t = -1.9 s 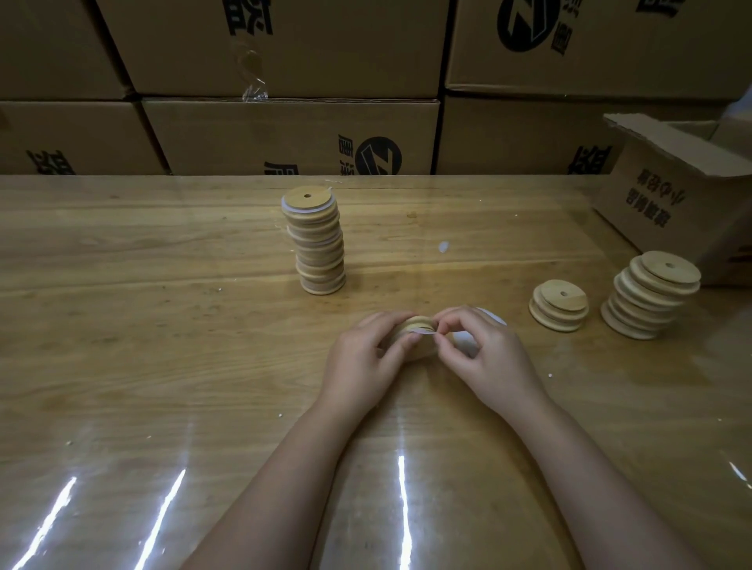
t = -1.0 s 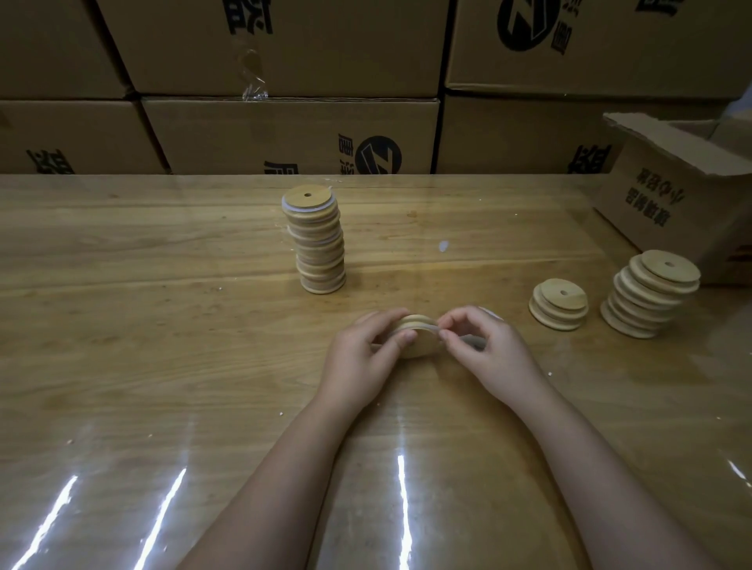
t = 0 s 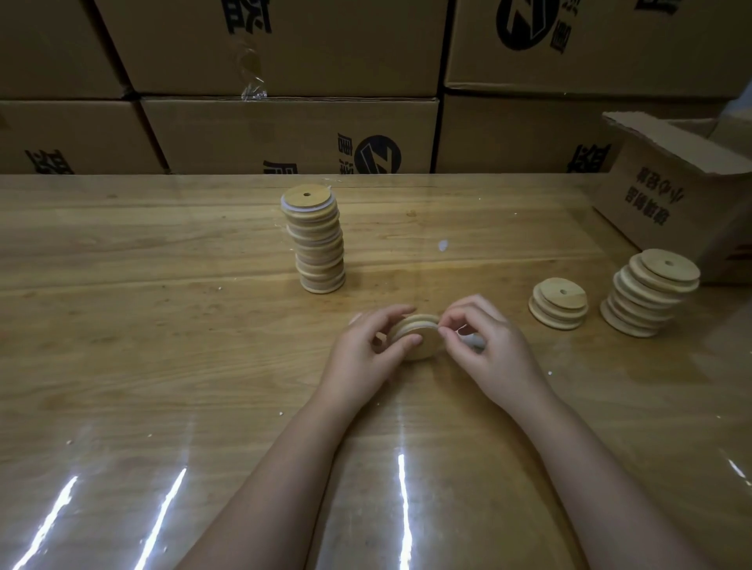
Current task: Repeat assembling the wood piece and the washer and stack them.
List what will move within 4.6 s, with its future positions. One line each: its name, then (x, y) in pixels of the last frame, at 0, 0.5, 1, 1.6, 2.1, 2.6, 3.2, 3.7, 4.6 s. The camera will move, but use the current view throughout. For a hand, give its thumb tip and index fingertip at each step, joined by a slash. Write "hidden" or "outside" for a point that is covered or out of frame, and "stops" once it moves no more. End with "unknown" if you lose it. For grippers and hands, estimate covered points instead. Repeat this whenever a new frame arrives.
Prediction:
round wooden lid with hole: (416, 337) (416, 334) (415, 333) (417, 335) (414, 331) (419, 331) (417, 315) (409, 316) (305, 180)
white silicone washer ring: (417, 340) (417, 337) (415, 336) (418, 337) (415, 334) (421, 333) (417, 315) (409, 318) (305, 185)
left hand: (418, 337)/(418, 309) (415, 333)/(413, 311) (412, 335)/(409, 313) (414, 343)/(413, 320) (409, 334)/(408, 313) (403, 346)/(410, 317) (388, 314)/(395, 304) (423, 343)/(395, 303) (323, 186)/(287, 178)
right hand: (445, 330)/(442, 329) (445, 329)/(443, 331) (443, 332)/(441, 333) (443, 329)/(439, 331) (441, 334)/(442, 336) (445, 331)/(446, 335) (442, 318)/(447, 318) (429, 329)/(439, 326) (435, 322)/(431, 332)

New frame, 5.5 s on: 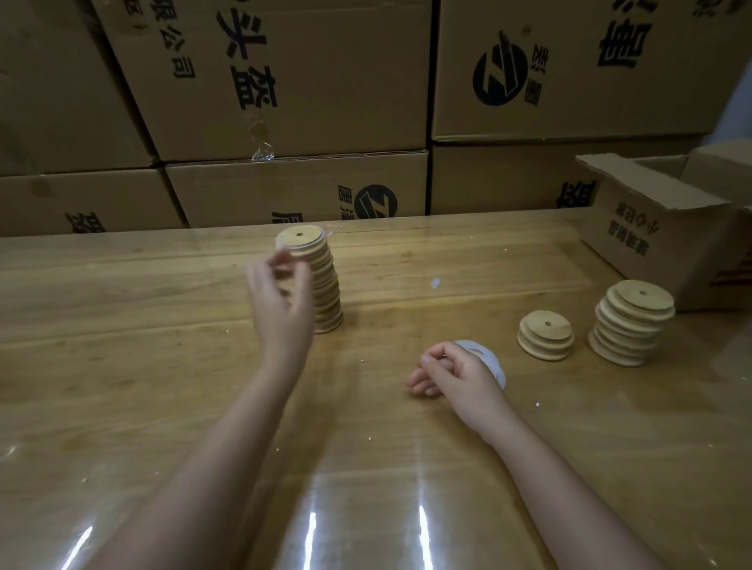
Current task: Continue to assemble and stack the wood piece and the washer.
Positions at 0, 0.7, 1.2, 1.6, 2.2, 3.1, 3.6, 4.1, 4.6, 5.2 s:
round wooden lid with hole: (546, 328) (542, 328) (533, 334) (456, 327) (400, 346) (401, 347) (389, 342) (394, 350) (410, 367) (413, 368)
white silicone washer ring: hidden hidden hidden hidden hidden hidden (471, 372) (452, 337) (422, 366) (416, 371)
left hand: (302, 264)/(291, 254) (402, 374)/(411, 367) (404, 376)/(411, 369) (407, 365)/(410, 362) (394, 356)/(388, 327) (405, 360)/(397, 350) (386, 345)/(387, 338) (390, 348)/(394, 335) (413, 364)/(409, 353) (402, 355)/(404, 353)
right hand: (420, 357)/(419, 368) (531, 353)/(543, 324) (530, 353)/(533, 327) (462, 337)/(463, 317) (407, 370)/(406, 335) (417, 353)/(418, 335) (489, 358)/(489, 355) (476, 324)/(471, 317) (438, 347)/(434, 344) (425, 355)/(426, 354)

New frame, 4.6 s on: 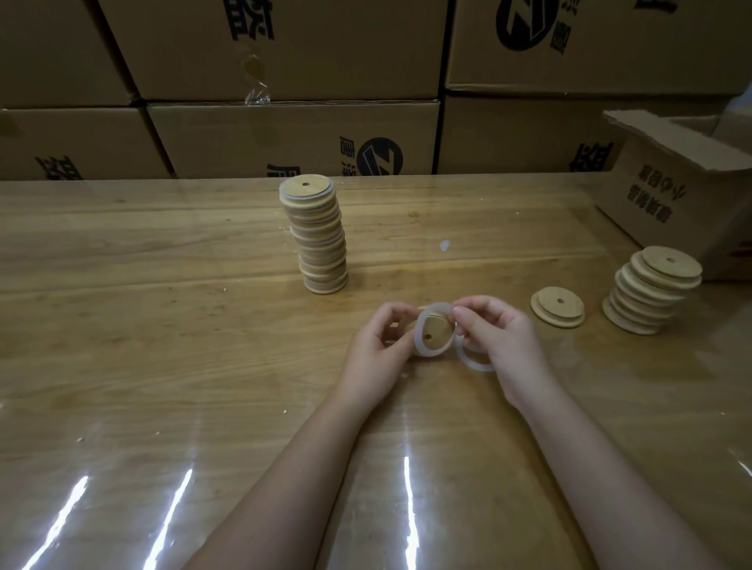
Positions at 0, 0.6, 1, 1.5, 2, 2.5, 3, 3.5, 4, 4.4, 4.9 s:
round wooden lid with hole: (425, 330) (428, 331) (430, 333) (429, 332) (430, 331) (431, 329) (429, 326) (421, 330) (414, 335) (410, 335) (404, 336)
white silicone washer ring: (436, 329) (430, 335) (430, 336) (431, 336) (433, 337) (433, 335) (430, 332) (423, 335) (418, 341) (413, 340) (409, 338)
left hand: (428, 327)/(424, 315) (415, 317)/(419, 316) (413, 319)/(416, 322) (409, 320)/(411, 322) (411, 321)/(411, 322) (408, 320)/(410, 326) (403, 322)/(403, 329) (404, 328)/(401, 313) (419, 330)/(416, 311) (422, 330)/(427, 309) (409, 326)/(414, 312)
right hand: (454, 311)/(450, 307) (440, 319)/(442, 317) (446, 318)/(447, 321) (450, 316)/(449, 320) (451, 317)/(448, 324) (456, 317)/(450, 319) (454, 317)/(450, 323) (445, 325)/(445, 328) (436, 333)/(437, 332) (433, 331)/(434, 332) (426, 339)/(427, 342)

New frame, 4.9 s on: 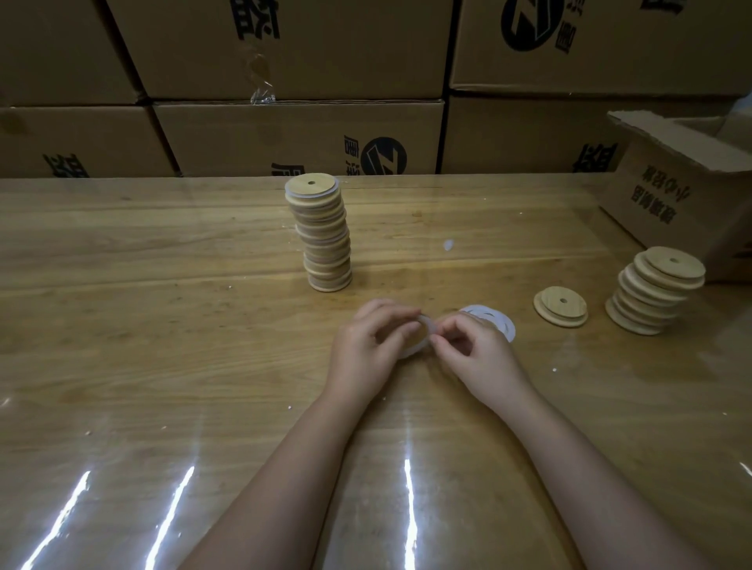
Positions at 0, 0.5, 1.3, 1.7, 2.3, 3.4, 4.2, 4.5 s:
round wooden lid with hole: (408, 334) (418, 331) (422, 334) (418, 333) (412, 334) (418, 329) stops
right hand: (429, 338)/(431, 340) (443, 328)/(445, 325) (448, 332)/(450, 331) (442, 332)/(445, 334) (435, 329)/(441, 329) (444, 323)/(444, 326) stops

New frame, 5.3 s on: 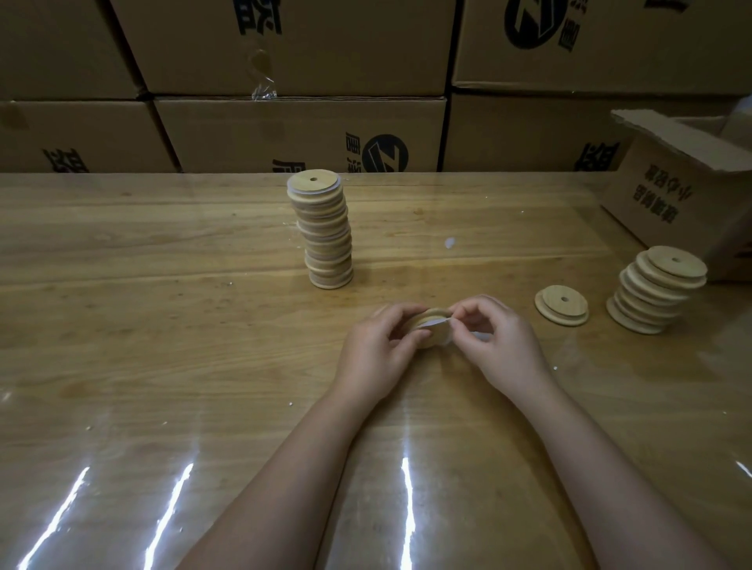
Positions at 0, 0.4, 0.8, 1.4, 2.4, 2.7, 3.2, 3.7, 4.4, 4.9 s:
round wooden lid with hole: (428, 327) (422, 327) (423, 327) (429, 322) (430, 326) (426, 328) (417, 329) (413, 331) (409, 321) (417, 314)
white silicone washer ring: (430, 330) (423, 332) (424, 331) (431, 324) (432, 326) (429, 330) (418, 331) (414, 334) (410, 322) (419, 317)
left hand: (427, 330)/(426, 308) (429, 333)/(429, 312) (425, 331)/(424, 309) (426, 326)/(430, 299) (420, 323)/(423, 320) (418, 324)/(416, 323) (418, 323)/(412, 297) (412, 320)/(411, 301) (391, 304)/(399, 295) (388, 304)/(404, 295)
right hand: (452, 326)/(451, 324) (439, 329)/(444, 329) (441, 326)/(445, 324) (450, 321)/(452, 320) (452, 322)/(451, 325) (446, 326)/(445, 329) (443, 329)/(440, 330) (439, 329)/(440, 331) (435, 326)/(442, 319) (446, 312)/(449, 308)

